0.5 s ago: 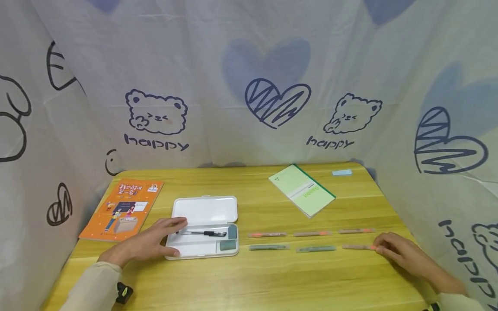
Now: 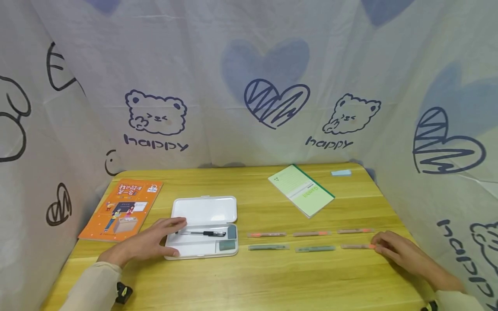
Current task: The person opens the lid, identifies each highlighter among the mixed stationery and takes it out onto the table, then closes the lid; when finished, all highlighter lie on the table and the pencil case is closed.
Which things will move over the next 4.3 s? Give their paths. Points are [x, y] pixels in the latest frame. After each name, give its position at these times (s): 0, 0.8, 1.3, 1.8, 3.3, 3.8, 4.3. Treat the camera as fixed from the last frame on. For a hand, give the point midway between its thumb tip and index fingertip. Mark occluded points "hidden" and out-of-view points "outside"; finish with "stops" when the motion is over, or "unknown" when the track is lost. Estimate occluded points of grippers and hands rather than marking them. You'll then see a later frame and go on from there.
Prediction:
white pencil case: [203, 227] [203, 227] [203, 227] [203, 227] [203, 226] [202, 228] [202, 239]
left hand: [187, 233] [187, 233] [187, 233] [187, 233] [183, 228] [182, 226] [176, 228]
right hand: [365, 242] [366, 242] [359, 217] [286, 197] [232, 204] [233, 203] [232, 215]

